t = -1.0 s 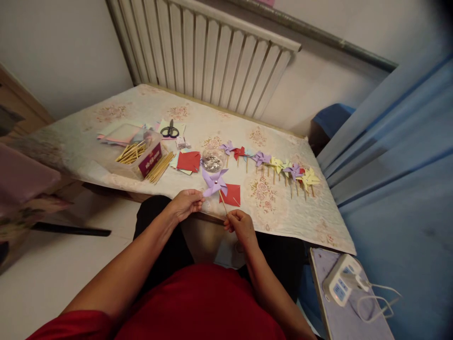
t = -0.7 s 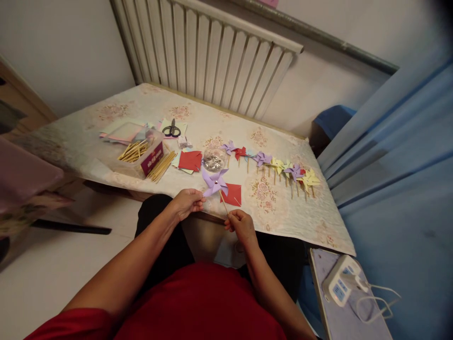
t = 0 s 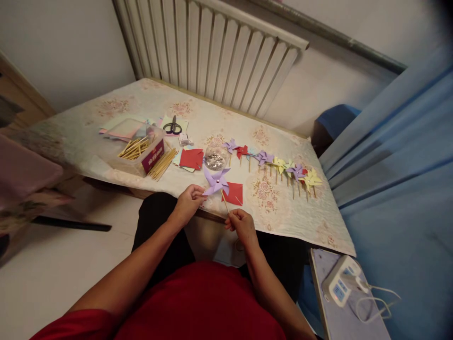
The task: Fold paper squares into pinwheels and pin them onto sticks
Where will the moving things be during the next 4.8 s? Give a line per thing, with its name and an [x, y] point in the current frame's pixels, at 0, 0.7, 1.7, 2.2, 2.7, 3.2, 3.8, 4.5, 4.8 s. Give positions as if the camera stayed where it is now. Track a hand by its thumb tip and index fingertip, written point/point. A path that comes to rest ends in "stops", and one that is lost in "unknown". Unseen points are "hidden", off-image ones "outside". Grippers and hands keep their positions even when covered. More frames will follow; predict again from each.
purple paper pinwheel on a stick: [217, 183] [218, 183] [236, 179] [250, 176] [254, 178] stops
left hand: [208, 198]/[203, 192] [205, 196]/[204, 195] [198, 183]/[197, 185] stops
right hand: [229, 214]/[229, 217] [228, 214]/[228, 217] [240, 207]/[240, 210] [251, 203]/[249, 206] [257, 201]/[255, 203] [258, 203]/[253, 204] stops

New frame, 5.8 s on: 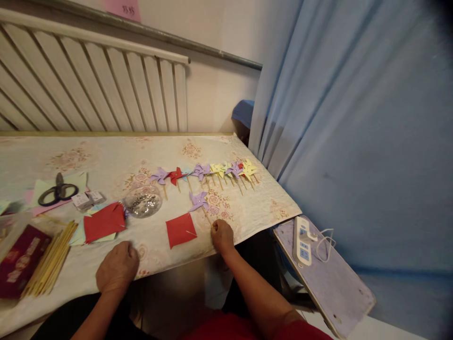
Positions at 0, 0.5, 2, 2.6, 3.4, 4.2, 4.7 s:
purple paper pinwheel on a stick: [200, 202] [200, 202] [197, 196] [194, 172] stops
right hand: [216, 227]/[213, 228] [216, 227]/[213, 228] [213, 221]/[209, 222] [200, 196]/[198, 196] [198, 196]/[197, 195] [206, 214]/[202, 214] [207, 217]/[202, 218]

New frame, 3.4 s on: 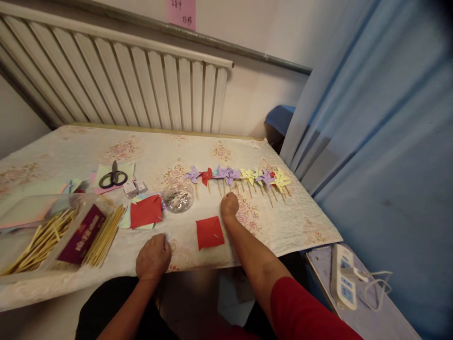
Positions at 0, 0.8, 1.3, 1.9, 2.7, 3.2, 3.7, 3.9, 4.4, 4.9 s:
left hand: [164, 240]/[164, 243] [165, 241]/[165, 241] [165, 240]/[165, 240] [165, 241]/[165, 242] [165, 241]/[165, 242] [164, 241]/[165, 239] [217, 222]/[219, 212] [218, 226]/[217, 214] [216, 231]/[213, 216] [210, 240]/[207, 224]
right hand: [227, 198]/[225, 197] [235, 219]/[230, 218] [236, 222]/[230, 222] [196, 226]/[198, 211] [195, 230]/[200, 210] [207, 239]/[212, 219] [211, 248]/[216, 226] stops

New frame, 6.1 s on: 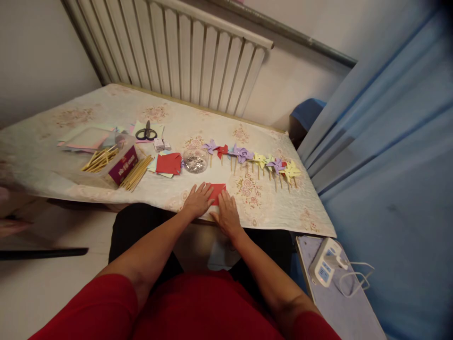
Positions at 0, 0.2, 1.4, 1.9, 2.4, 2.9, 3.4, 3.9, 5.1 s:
left hand: [213, 199]/[213, 189] [213, 199]/[213, 189] [212, 199]/[214, 189] [213, 200]/[214, 189] [213, 200]/[213, 189] [209, 183]/[210, 183] [209, 185]/[210, 185] [209, 186]/[210, 187] [213, 176]/[214, 176]
right hand: [212, 212]/[219, 196] [208, 213]/[215, 197] [208, 202]/[213, 189] [212, 203]/[218, 189] [216, 212]/[222, 197] [214, 213]/[223, 197] [226, 197]/[231, 191] [223, 189]/[224, 186] [224, 181]/[230, 183]

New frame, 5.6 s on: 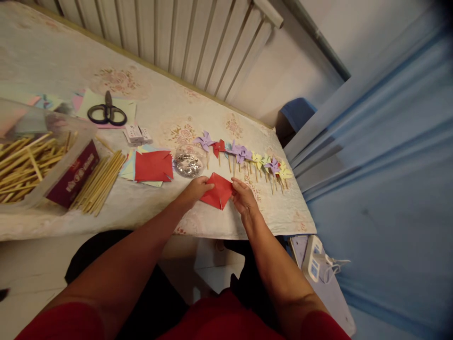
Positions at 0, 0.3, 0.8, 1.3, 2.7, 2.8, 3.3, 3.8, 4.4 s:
right hand: [232, 182]/[233, 179] [222, 190]/[221, 188] [219, 192]/[221, 187] [223, 191]/[225, 185] [222, 196]/[221, 190] [222, 196]/[221, 191] [222, 197]/[221, 190] [221, 196]/[221, 191] [220, 194]/[221, 188]

